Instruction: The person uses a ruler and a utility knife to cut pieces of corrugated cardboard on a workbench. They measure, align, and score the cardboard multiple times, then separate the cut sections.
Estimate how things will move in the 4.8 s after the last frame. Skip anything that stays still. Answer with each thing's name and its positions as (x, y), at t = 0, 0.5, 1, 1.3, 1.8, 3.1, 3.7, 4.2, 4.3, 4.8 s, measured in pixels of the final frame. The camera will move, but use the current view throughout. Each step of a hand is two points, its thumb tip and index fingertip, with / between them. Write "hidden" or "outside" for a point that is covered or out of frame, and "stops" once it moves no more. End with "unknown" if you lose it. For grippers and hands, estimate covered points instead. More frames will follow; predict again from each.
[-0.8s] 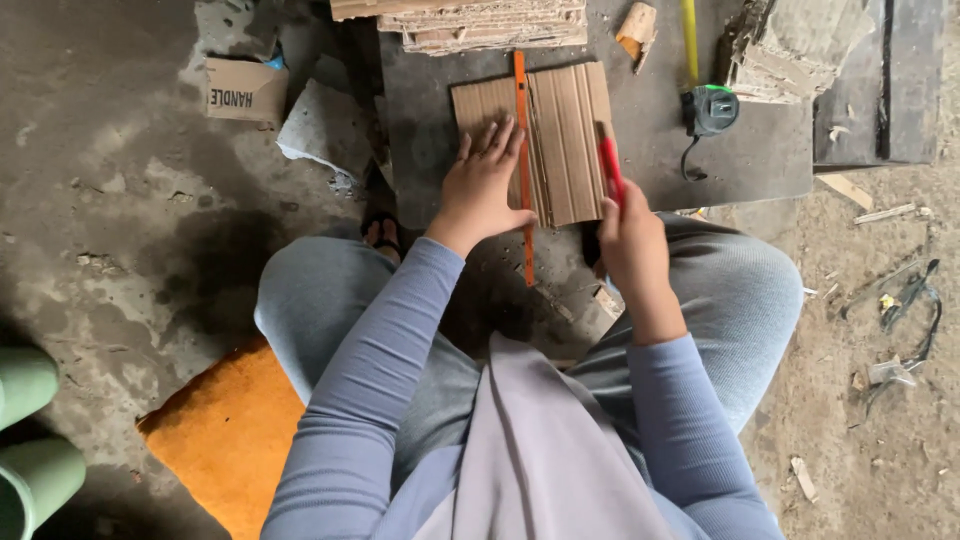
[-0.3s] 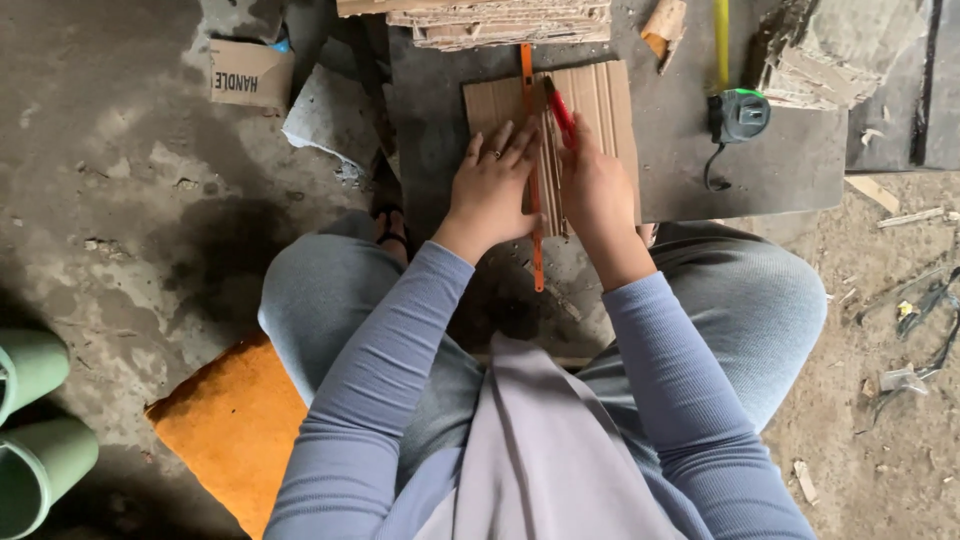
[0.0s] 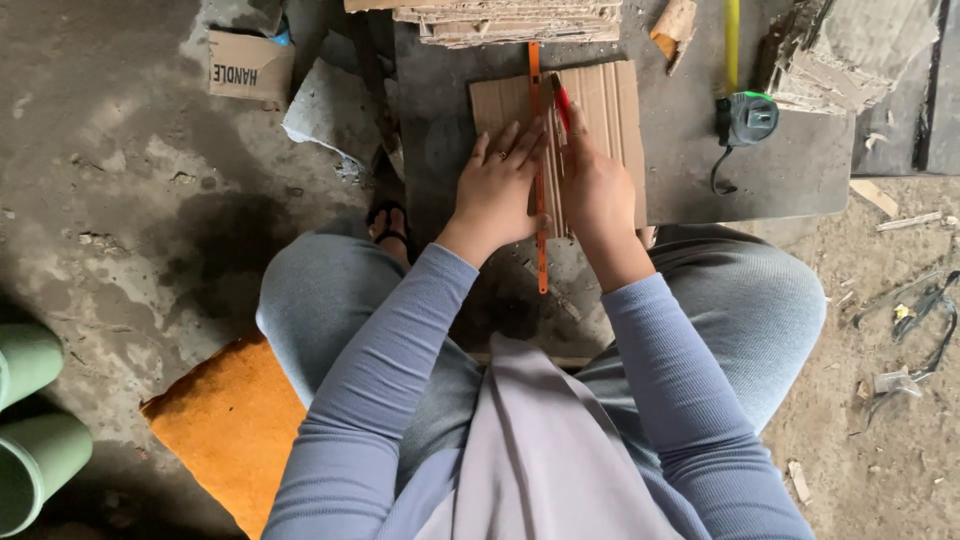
red utility knife: (564, 110) (568, 100) (565, 98) (561, 97) (556, 110) (567, 121) (588, 130) (567, 115) (566, 123) (571, 197)
right hand: (572, 156)/(577, 100) (576, 130)/(580, 95) (568, 124)/(585, 95) (563, 134)/(580, 92) (556, 163)/(564, 106) (567, 167)/(568, 115) (600, 162)/(582, 119) (573, 150)/(568, 109) (571, 163)/(565, 118) (576, 243)/(577, 194)

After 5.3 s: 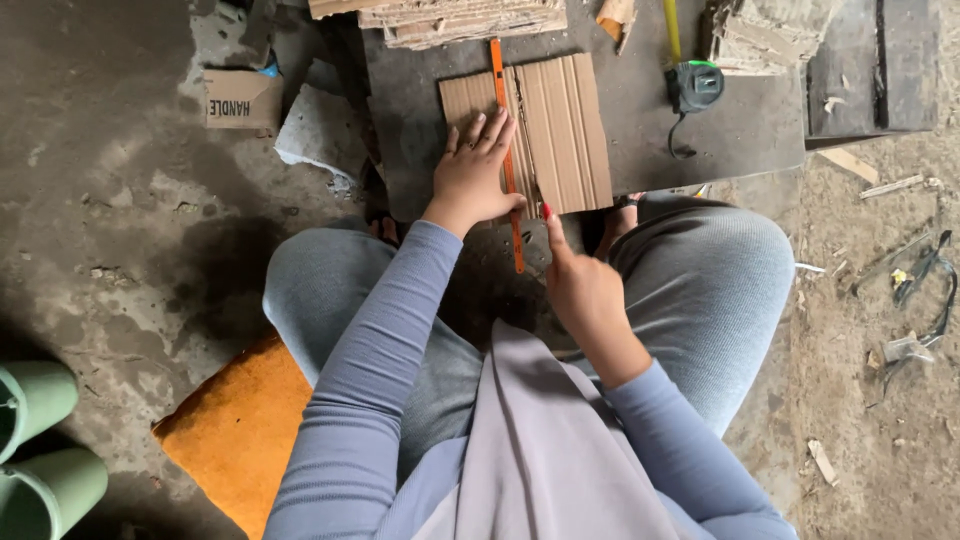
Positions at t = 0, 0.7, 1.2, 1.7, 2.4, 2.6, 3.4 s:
red utility knife: (547, 213) (585, 182) (578, 165) (588, 202) (653, 240) (646, 210) (644, 150)
corrugated cardboard piece: (564, 135) (564, 135) (560, 120) (611, 146) (699, 164) (647, 159) (589, 106)
left hand: (528, 204)/(512, 120) (524, 228)/(528, 138) (524, 224)/(522, 140) (526, 223)/(523, 136) (520, 225)/(523, 140) (522, 233)/(520, 139) (498, 226)/(461, 245)
right hand: (555, 263)/(549, 213) (586, 211)/(577, 211) (581, 192)/(576, 186) (584, 235)/(588, 217) (640, 273)/(650, 253) (646, 246)/(651, 223) (639, 178)/(646, 165)

